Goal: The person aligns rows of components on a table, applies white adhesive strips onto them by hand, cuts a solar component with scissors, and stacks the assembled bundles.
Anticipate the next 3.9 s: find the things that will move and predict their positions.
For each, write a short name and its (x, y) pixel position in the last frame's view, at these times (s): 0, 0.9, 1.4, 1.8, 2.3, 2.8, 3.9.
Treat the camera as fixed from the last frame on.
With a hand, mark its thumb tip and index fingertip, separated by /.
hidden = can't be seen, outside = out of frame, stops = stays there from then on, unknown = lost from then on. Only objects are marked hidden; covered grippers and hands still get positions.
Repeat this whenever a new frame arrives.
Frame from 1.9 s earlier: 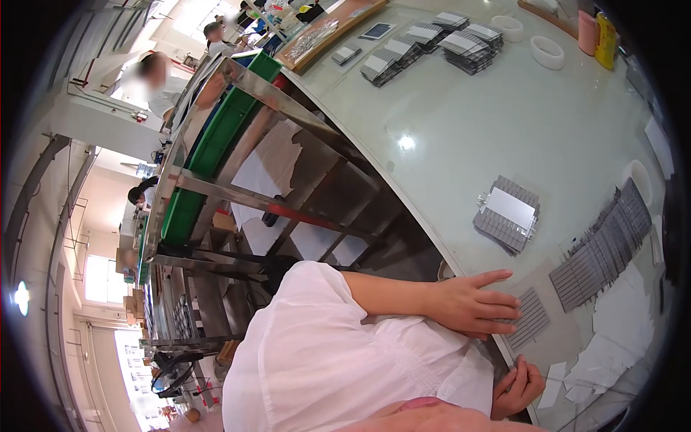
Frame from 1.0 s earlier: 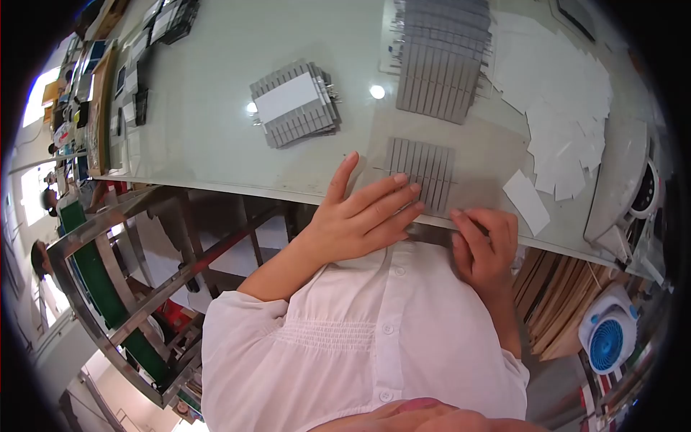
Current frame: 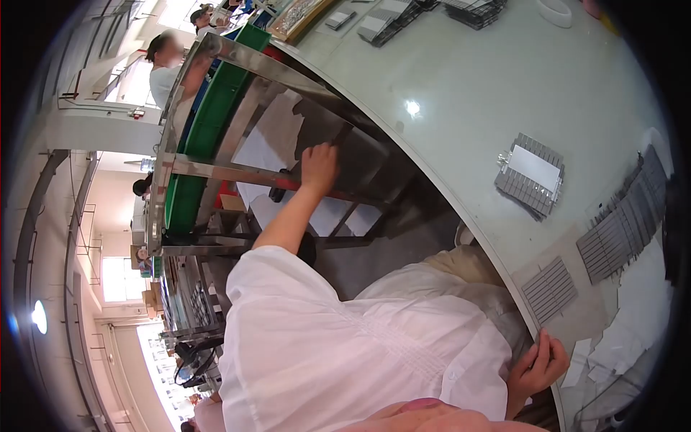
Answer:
metal trolley with green bins: (246, 175) (240, 184) (240, 201) (239, 228) (242, 252) (242, 259) (241, 259)
left hand: (337, 167)/(332, 151) (315, 202)/(297, 194) (313, 216)/(297, 208) (316, 239)/(300, 231) (318, 259)/(301, 253) (318, 265)/(302, 260) (303, 270)/(301, 267)

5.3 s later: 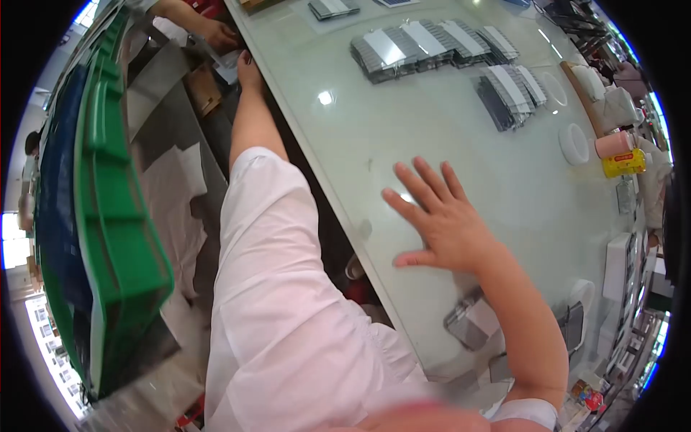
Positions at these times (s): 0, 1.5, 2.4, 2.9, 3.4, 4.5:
black power plug: hidden hidden (241, 87) (195, 27) (233, 68) hidden
left hand: (257, 50)/(250, 48) (265, 26)/(261, 29) (247, 83)/(233, 90) (209, 24)/(190, 30) (251, 59)/(233, 68) (352, 244)/(345, 237)
right hand: (397, 257)/(389, 191) (396, 256)/(386, 197) (394, 255)/(384, 198) (394, 250)/(387, 196) (395, 248)/(387, 193) outside

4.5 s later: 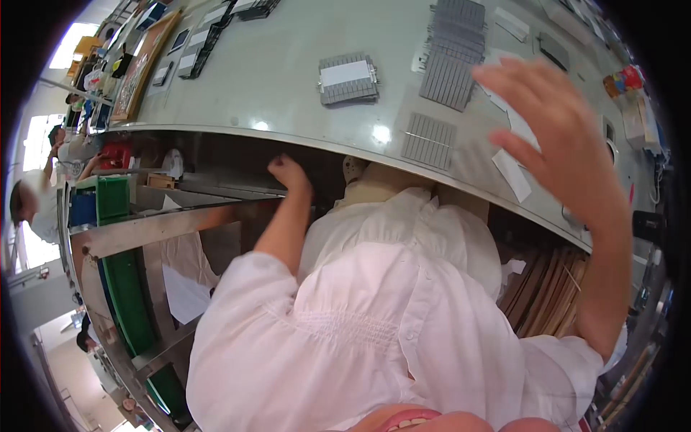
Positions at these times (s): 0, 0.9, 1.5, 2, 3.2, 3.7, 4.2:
left hand: (288, 154)/(282, 157) (347, 103)/(363, 41) (340, 93)/(364, 41) (423, 172)/(434, 160) (422, 169)/(434, 164) (421, 174)/(433, 163) (409, 172)/(419, 162)
right hand: (507, 137)/(487, 81) (471, 163)/(467, 153) (469, 166)/(466, 155) (449, 192)/(446, 170) (449, 192)/(446, 169) (452, 195)/(448, 173) (456, 188)/(451, 172)

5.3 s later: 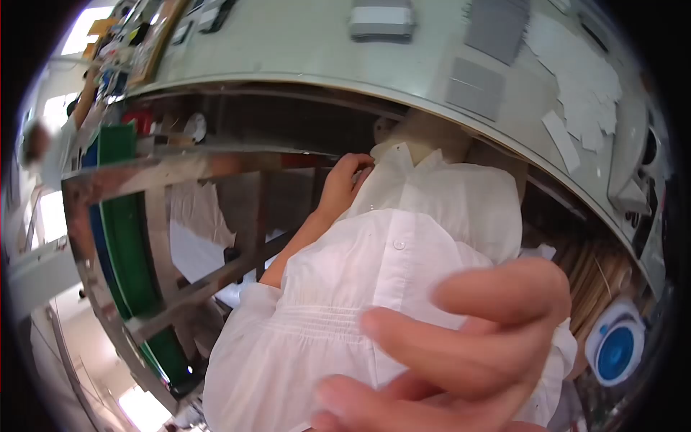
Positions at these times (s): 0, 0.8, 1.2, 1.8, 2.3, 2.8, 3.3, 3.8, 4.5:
metal trolley with green bins: (189, 270) (176, 139) stops
left hand: (369, 176)/(369, 164) (437, 112)/(454, 84) (452, 127)/(465, 101) (463, 136)/(478, 114) (466, 130)/(481, 108) (431, 115)/(452, 94) (446, 125)/(461, 103) (444, 113)/(460, 105) (443, 122)/(456, 102)
right hand: (356, 412)/(351, 392) (503, 146)/(499, 119) (495, 153)/(491, 121) (493, 151)/(490, 122) (494, 147)/(494, 124) (469, 134)/(464, 116) (472, 136)/(468, 120) (475, 134)/(472, 119) (542, 155)/(549, 140)

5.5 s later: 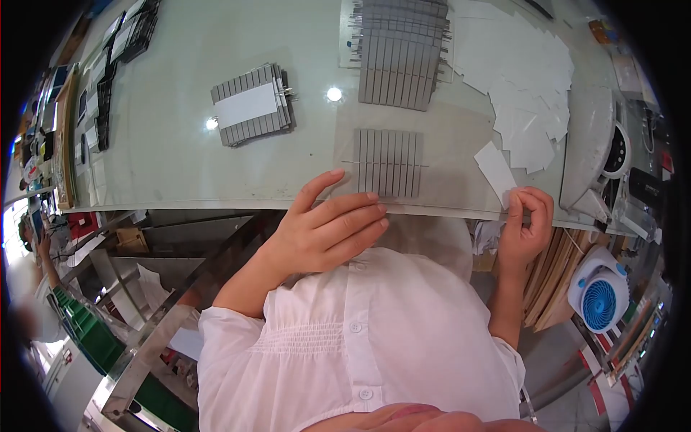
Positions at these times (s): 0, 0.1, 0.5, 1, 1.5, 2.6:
metal trolley with green bins: (138, 322) (138, 322) (138, 322) (138, 322) (138, 322) (189, 404)
white adhesive strip: (497, 173) (497, 171) (494, 173) (422, 252) (379, 252) (251, 305)
left hand: (368, 226)/(381, 221) (368, 225)/(382, 221) (369, 223)/(382, 221) (394, 253)/(399, 247) (357, 252)/(358, 261) (183, 298)/(161, 296)
right hand: (507, 195)/(515, 192) (508, 189)/(518, 183) (507, 193)/(511, 185) (434, 253)/(437, 246) (400, 267)/(396, 240) (282, 316)/(249, 307)

